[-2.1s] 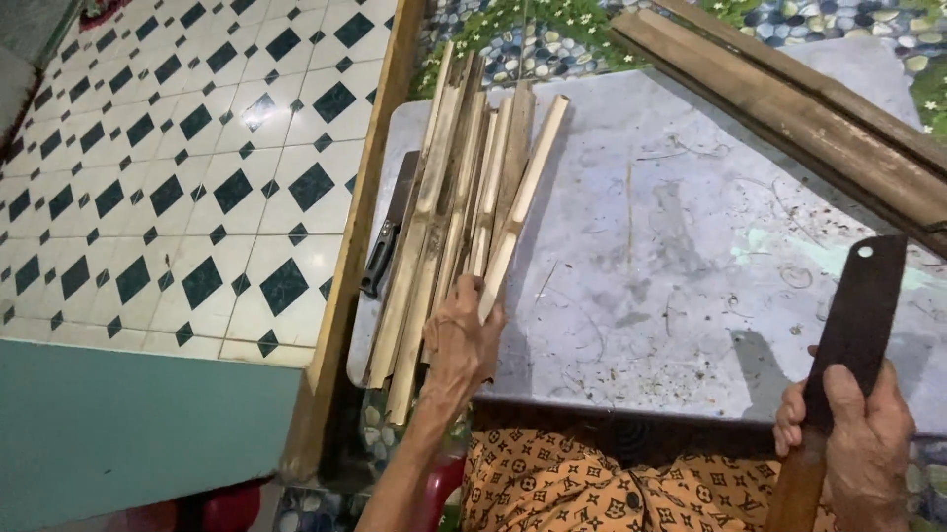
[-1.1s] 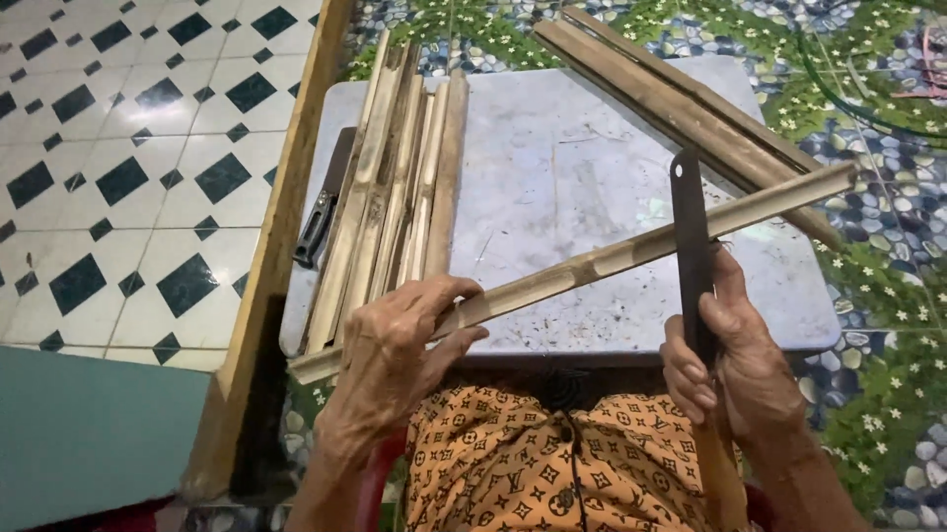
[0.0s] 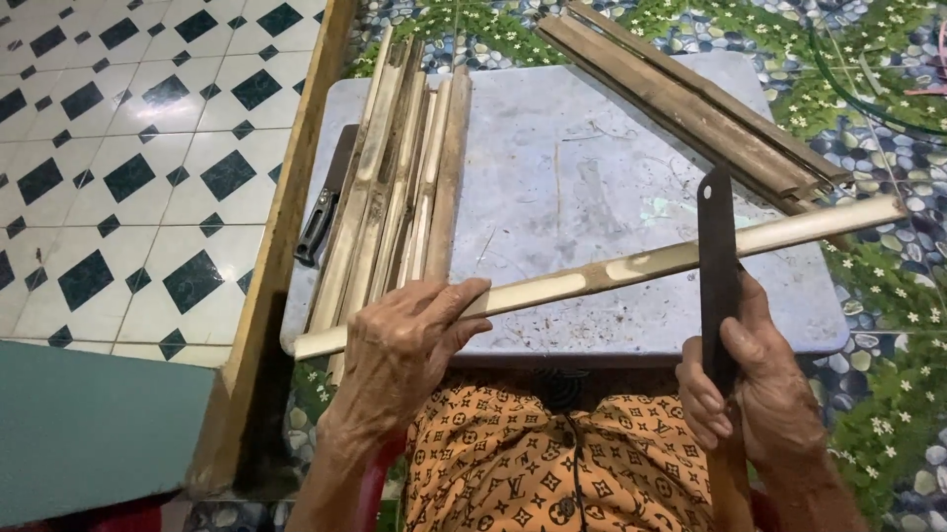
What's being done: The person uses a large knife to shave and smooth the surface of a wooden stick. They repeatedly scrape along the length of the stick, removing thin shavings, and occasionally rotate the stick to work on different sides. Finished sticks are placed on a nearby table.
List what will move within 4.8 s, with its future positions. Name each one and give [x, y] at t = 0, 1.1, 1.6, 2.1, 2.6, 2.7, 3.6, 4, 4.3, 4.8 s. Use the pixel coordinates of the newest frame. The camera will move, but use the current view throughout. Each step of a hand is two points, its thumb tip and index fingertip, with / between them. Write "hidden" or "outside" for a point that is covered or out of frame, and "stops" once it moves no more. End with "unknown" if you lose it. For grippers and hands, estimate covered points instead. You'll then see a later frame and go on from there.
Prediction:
large dark-bladed knife with wooden handle: [719, 340] [714, 339] [660, 359] [648, 365] [628, 380] [659, 354] [717, 335] [704, 335] [710, 341] [646, 358]
split bamboo stick: [599, 276] [620, 286] [578, 304] [575, 317] [586, 323] [573, 318] [529, 340] [517, 346] [513, 351] [518, 332]
left hand: [487, 318]/[481, 281] [483, 328]/[492, 322] [517, 343]/[511, 345] [534, 342]/[531, 342] [536, 343]/[538, 341] [529, 345]/[530, 335] [498, 360]/[498, 338] [482, 372]/[480, 345] [478, 379]/[475, 351] [492, 356]/[495, 320]
right hand: [727, 324]/[712, 266] [723, 323]/[713, 264] [660, 338]/[648, 276] [644, 357]/[607, 329] [635, 365]/[598, 339] [666, 339]/[634, 318] [708, 318]/[670, 286] [703, 316]/[661, 291] [712, 317]/[675, 291] [652, 340]/[621, 320]

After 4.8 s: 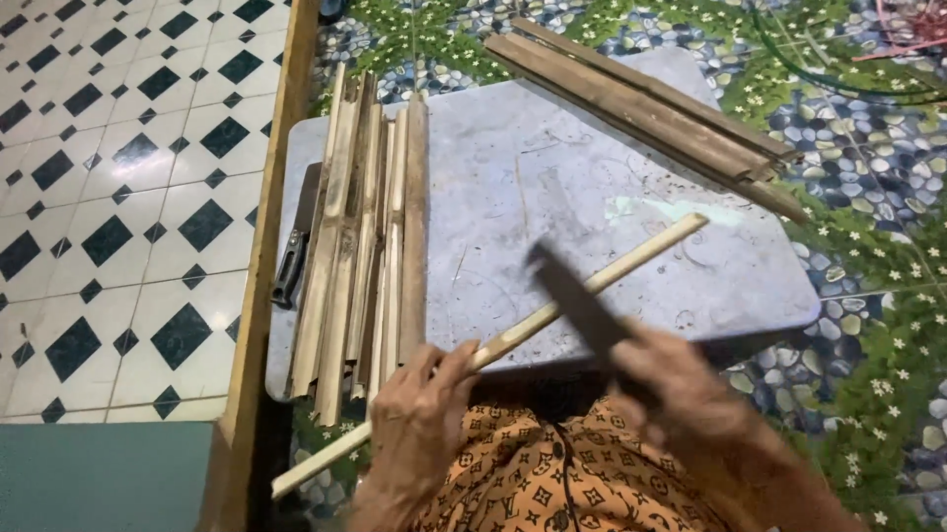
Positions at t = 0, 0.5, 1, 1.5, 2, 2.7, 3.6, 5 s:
large dark-bladed knife with wooden handle: [621, 359] [605, 378] [625, 373] [727, 314] [685, 303] [637, 340] [660, 332] [568, 432]
split bamboo stick: [496, 349] [517, 344] [515, 350] [461, 368] [478, 326] [501, 329] [474, 363] [473, 388]
left hand: [473, 376]/[472, 340] [488, 374]/[475, 337] [479, 383]/[473, 346] [442, 403]/[430, 362] [461, 350]/[445, 320] [483, 359]/[467, 327] [461, 386]/[446, 355] [452, 420]/[451, 405]
right hand: [623, 341]/[595, 324] [596, 372]/[570, 369] [625, 357]/[597, 335] [714, 292]/[687, 280] [682, 288]/[651, 284] [640, 324]/[607, 312] [654, 322]/[621, 301] [565, 425]/[531, 363]

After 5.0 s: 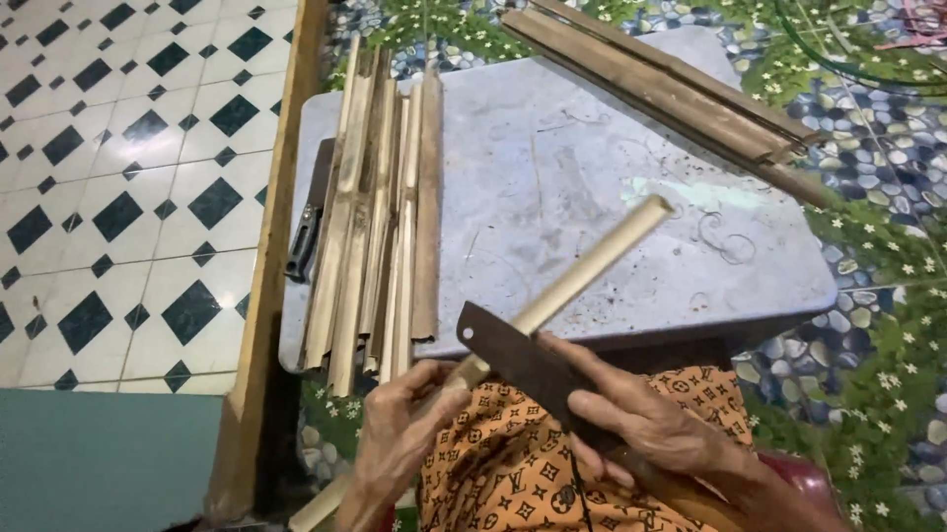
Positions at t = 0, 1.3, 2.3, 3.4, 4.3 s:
large dark-bladed knife with wooden handle: [577, 405] [561, 416] [556, 429] [568, 395] [540, 456]
split bamboo stick: [482, 362] [506, 358] [495, 382] [461, 434] [471, 438]
left hand: [461, 392]/[460, 379] [486, 387]/[484, 398] [484, 415]/[494, 416] [447, 470]/[457, 429] [456, 465]/[470, 419]
right hand: [576, 398]/[541, 338] [559, 412]/[534, 352] [555, 423]/[522, 376] [566, 400]/[533, 356] [541, 454]/[505, 411]

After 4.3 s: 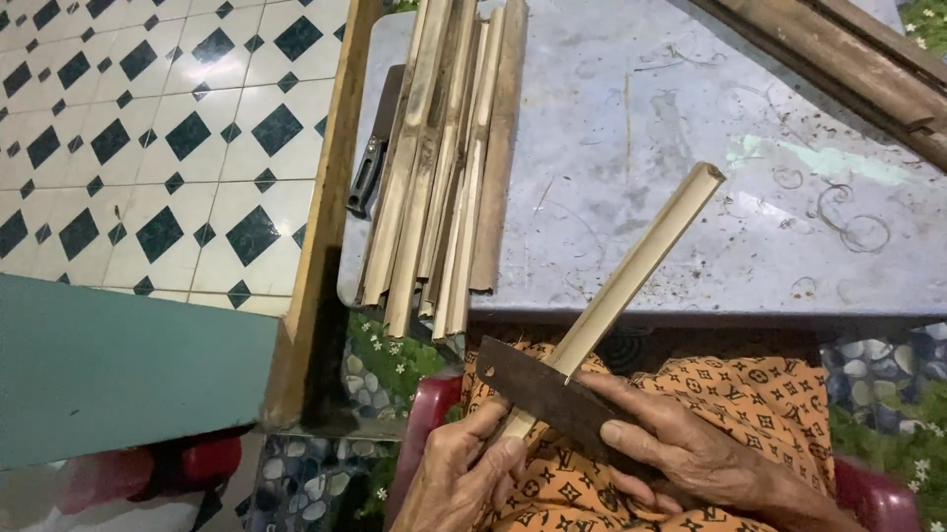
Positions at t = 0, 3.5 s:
large dark-bladed knife with wooden handle: [607, 429] [706, 317]
right hand: [611, 428]/[570, 376] [710, 288]/[693, 280]

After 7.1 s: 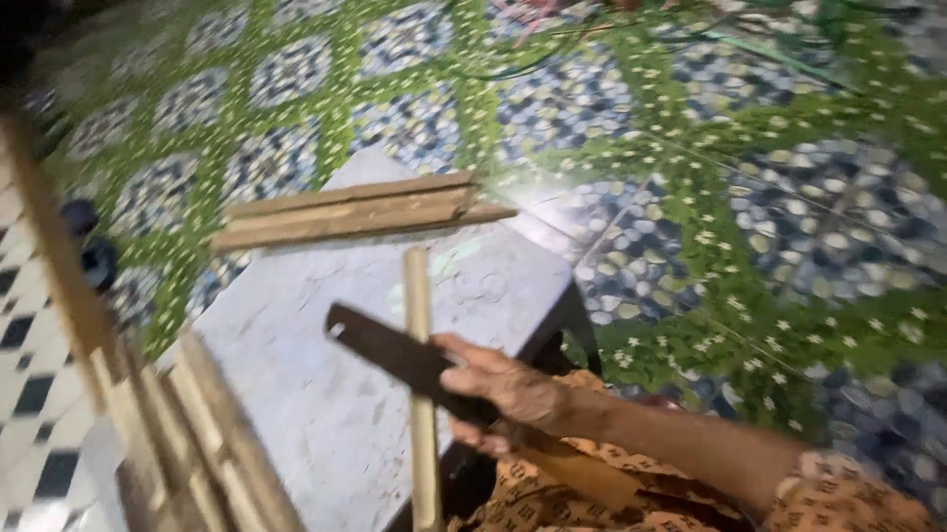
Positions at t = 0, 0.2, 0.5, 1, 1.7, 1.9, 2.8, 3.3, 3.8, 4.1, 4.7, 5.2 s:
large dark-bladed knife with wooden handle: [462, 395] [456, 403] [447, 481] [437, 502] [447, 465] [450, 519] [441, 528] [460, 423] [446, 467] [445, 465] [443, 512] [463, 411]
split bamboo stick: hidden [423, 518] [396, 506] [389, 521] outside outside outside outside outside outside outside outside
right hand: [446, 384]/[421, 363] [443, 389]/[414, 370] [424, 473]/[405, 436] [422, 504]/[407, 498] [437, 472]/[420, 466] [433, 516]/[416, 516] [425, 526]/[408, 516] [447, 427]/[424, 416] [428, 467]/[417, 443] [431, 465]/[418, 475] [428, 517]/[399, 514] [448, 409]/[425, 402]

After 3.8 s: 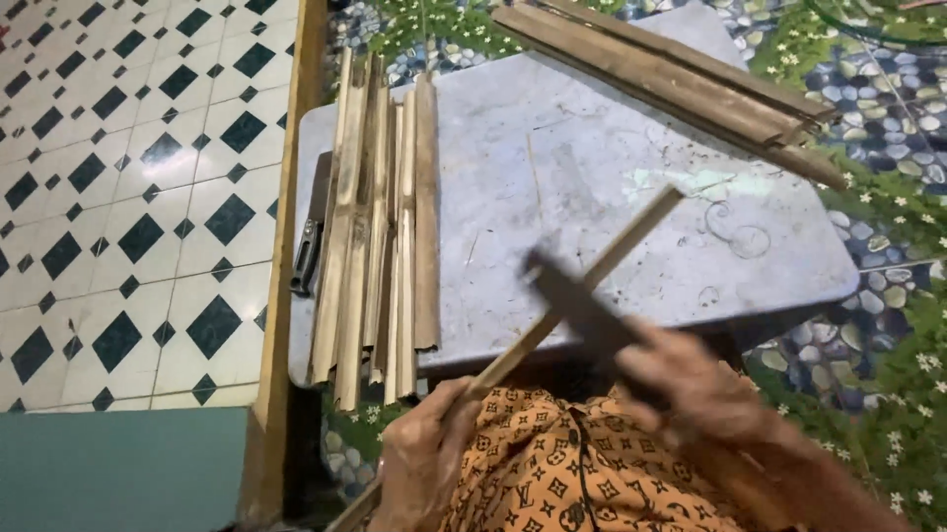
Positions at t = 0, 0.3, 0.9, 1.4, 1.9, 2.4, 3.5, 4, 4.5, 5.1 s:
large dark-bladed knife with wooden handle: [624, 358] [629, 357] [608, 390] [681, 328] [612, 356] [699, 289] [590, 370] [574, 388] [679, 305] [557, 411]
split bamboo stick: [488, 378] [509, 373] [513, 381] [466, 427] [474, 371] [476, 374] [489, 373] [498, 375] [446, 428] [502, 380]
left hand: [473, 403]/[472, 379] [485, 399]/[492, 380] [485, 415]/[488, 387] [454, 445]/[459, 419] [457, 398]/[447, 366] [453, 395]/[448, 364] [472, 391]/[478, 378] [476, 394]/[486, 384] [439, 433]/[454, 427] [491, 403]/[500, 399]
right hand: [624, 347]/[596, 318] [624, 347]/[587, 343] [601, 384]/[555, 359] [675, 316]/[639, 292] [611, 347]/[586, 315] [695, 269]/[662, 259] [583, 358]/[549, 343] [562, 382]/[528, 378] [671, 283]/[639, 251] [543, 405]/[510, 406]

